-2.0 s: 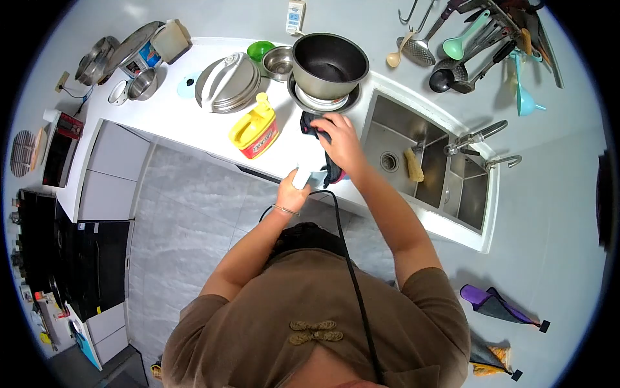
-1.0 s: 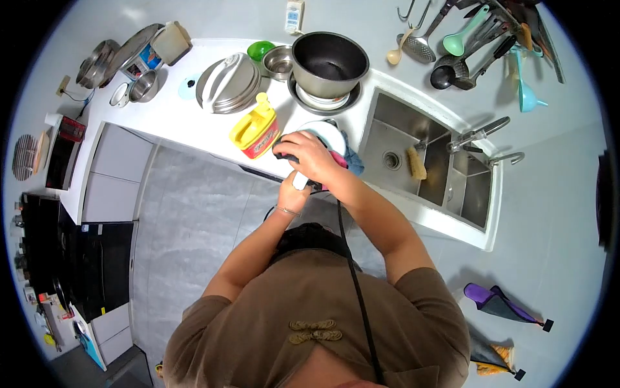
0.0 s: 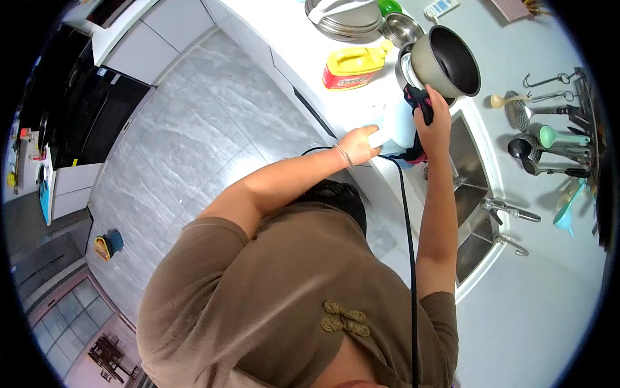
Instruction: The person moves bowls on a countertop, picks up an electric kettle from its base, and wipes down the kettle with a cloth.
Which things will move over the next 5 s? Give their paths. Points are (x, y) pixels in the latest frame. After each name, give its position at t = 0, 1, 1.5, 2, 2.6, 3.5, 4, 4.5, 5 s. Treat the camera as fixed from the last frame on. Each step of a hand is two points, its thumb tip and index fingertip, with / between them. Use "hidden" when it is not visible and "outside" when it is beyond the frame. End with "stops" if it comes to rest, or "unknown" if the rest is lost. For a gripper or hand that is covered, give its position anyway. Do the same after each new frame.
light blue electric kettle: (400, 128) (384, 125) (395, 126) (401, 122) (400, 125) (401, 128) (401, 127) (401, 127) (405, 124)
dark gray and pink cloth: (418, 114) (415, 109) (425, 113) (411, 135) (418, 136) (425, 116) (433, 121) (440, 137) (417, 150)
right hand: (419, 109)/(429, 88) (407, 110)/(419, 92) (425, 113)/(431, 101) (411, 145)/(415, 130) (417, 146)/(421, 134) (415, 122)/(422, 111) (425, 128)/(434, 117) (435, 142)/(441, 130) (408, 166)/(416, 152)

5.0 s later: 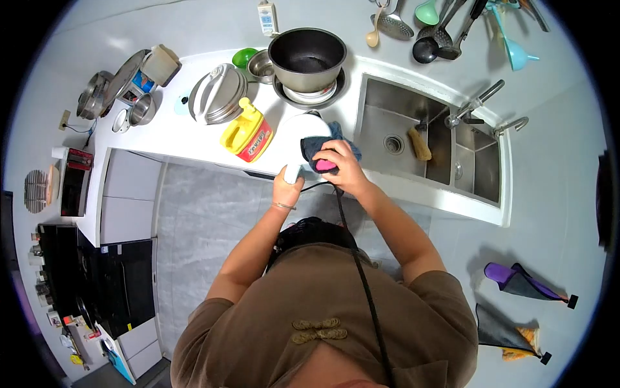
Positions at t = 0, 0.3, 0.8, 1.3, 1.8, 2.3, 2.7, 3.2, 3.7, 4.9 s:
dark gray and pink cloth: (320, 156) (312, 122) (302, 137) (289, 165) (292, 164) (295, 165) (296, 165) (300, 152) (300, 162) (296, 146)
right hand: (326, 173)/(318, 158) (314, 135)/(310, 120) (306, 152)/(298, 138) (299, 177)/(286, 165) (301, 178)/(289, 164) (305, 178)/(294, 167) (305, 178)/(294, 166) (287, 135)/(287, 125) (305, 172)/(296, 161) (301, 158)/(291, 149)

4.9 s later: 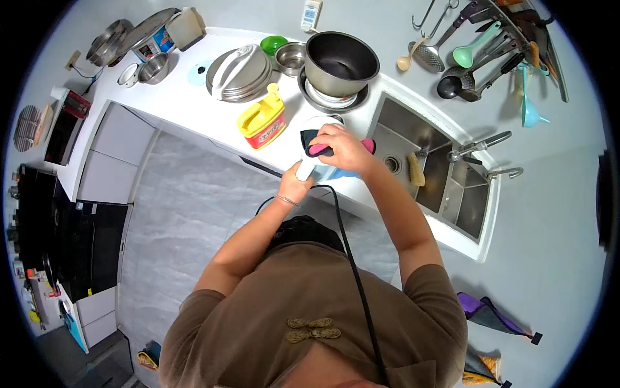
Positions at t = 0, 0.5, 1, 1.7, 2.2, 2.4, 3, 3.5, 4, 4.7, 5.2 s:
light blue electric kettle: (321, 146) (322, 140) (319, 145) (319, 146) (323, 146) (321, 137) (331, 126) (332, 128) (331, 126) (333, 122) (337, 122)
dark gray and pink cloth: (320, 145) (336, 142) (324, 153) (328, 140) (364, 167) (353, 155) (349, 145) (333, 166) (336, 152) (327, 151) (334, 130)
left hand: (312, 177)/(309, 168) (311, 174)/(310, 167) (310, 176)/(307, 166) (309, 177)/(307, 169) (308, 175)/(306, 173) (309, 164)/(308, 163) (317, 142)/(318, 142) (314, 139)/(311, 141) (316, 138)/(315, 138) (300, 102)/(322, 112) (306, 102)/(329, 113)
right hand: (321, 158)/(314, 147) (299, 159)/(299, 154) (326, 161)/(319, 151) (325, 152)/(323, 134) (377, 148)/(377, 144) (358, 138)/(362, 126) (341, 158)/(351, 138) (330, 177)/(323, 166) (331, 158)/(326, 144) (319, 167)/(309, 154) (328, 143)/(331, 117)

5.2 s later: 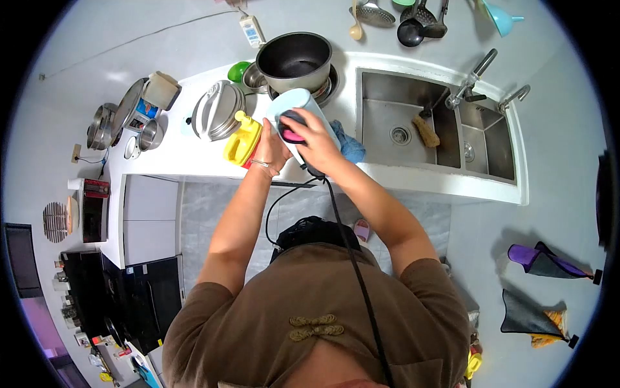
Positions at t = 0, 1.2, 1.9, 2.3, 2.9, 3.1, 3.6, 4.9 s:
light blue electric kettle: (302, 121) (298, 126) (297, 128) (300, 125) (303, 134) (297, 131) (302, 128) (315, 139)
dark gray and pink cloth: (294, 131) (291, 145) (327, 127) (319, 151) (353, 140) (320, 128) (326, 168) (341, 185)
left hand: (263, 117)/(294, 115) (281, 130)/(271, 133) (285, 141)/(280, 132) (287, 139)/(284, 137) (283, 142)/(281, 138) (283, 141)/(281, 139) (288, 132)/(285, 131) (320, 163)/(289, 145)
right hand: (297, 144)/(284, 121) (280, 151)/(293, 134) (330, 110)/(331, 106) (310, 167)/(299, 150) (353, 147)/(350, 125) (307, 141)/(307, 116) (325, 177)/(311, 164) (332, 190)/(327, 176)

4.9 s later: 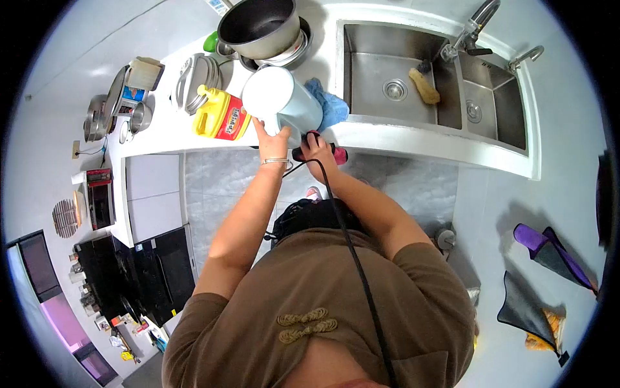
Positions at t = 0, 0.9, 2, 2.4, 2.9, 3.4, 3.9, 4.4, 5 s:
light blue electric kettle: (280, 103) (283, 106) (264, 103) (262, 106) (270, 124) (268, 131) (271, 133) (278, 130) (277, 130)
dark gray and pink cloth: (318, 148) (320, 157) (310, 106) (291, 98) (307, 111) (305, 121) (283, 106) (305, 114) (301, 108)
left hand: (286, 128)/(253, 113) (292, 134)/(258, 119) (262, 122)/(252, 112) (265, 140)/(259, 121) (261, 166)/(252, 141) (256, 173)/(253, 151) (264, 173)/(255, 144) (270, 167)/(256, 143) (268, 167)/(260, 144)
right hand: (308, 155)/(301, 139) (319, 164)/(310, 148) (294, 117)/(293, 92) (278, 101)/(279, 77) (298, 103)/(295, 98) (299, 109)/(301, 99) (277, 118)/(273, 100) (302, 124)/(303, 110) (297, 120)/(298, 102)

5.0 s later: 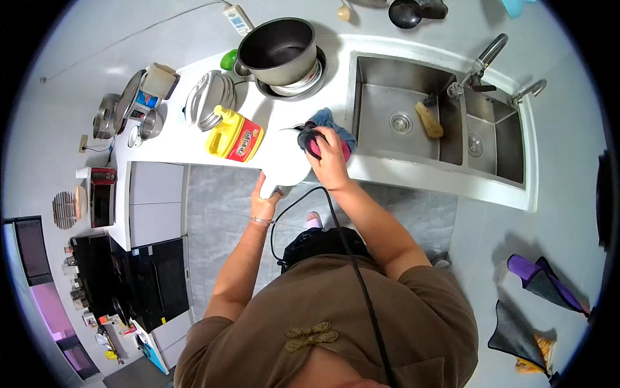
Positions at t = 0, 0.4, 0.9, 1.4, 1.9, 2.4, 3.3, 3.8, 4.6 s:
light blue electric kettle: (288, 158) (289, 158) (289, 159) (289, 157) (290, 159) (286, 159) (287, 142) stops
dark gray and pink cloth: (314, 142) (321, 144) (325, 154) (323, 149) (321, 146) (300, 136) (311, 130) (311, 128) (277, 132)
left hand: (276, 193)/(270, 170) (277, 194)/(271, 170) (276, 195)/(271, 172) (277, 193)/(273, 174) (277, 195)/(273, 175) (281, 192)/(269, 169) (282, 175)/(260, 149) (249, 189)/(242, 175) (220, 197)/(229, 202)
right hand: (309, 152)/(311, 136) (314, 140)/(319, 131) (322, 156)/(325, 145) (320, 153)/(321, 140) (315, 153)/(317, 141) (298, 148)/(294, 135) (305, 121)/(304, 108) (308, 116)/(309, 102) (279, 127)/(272, 114)

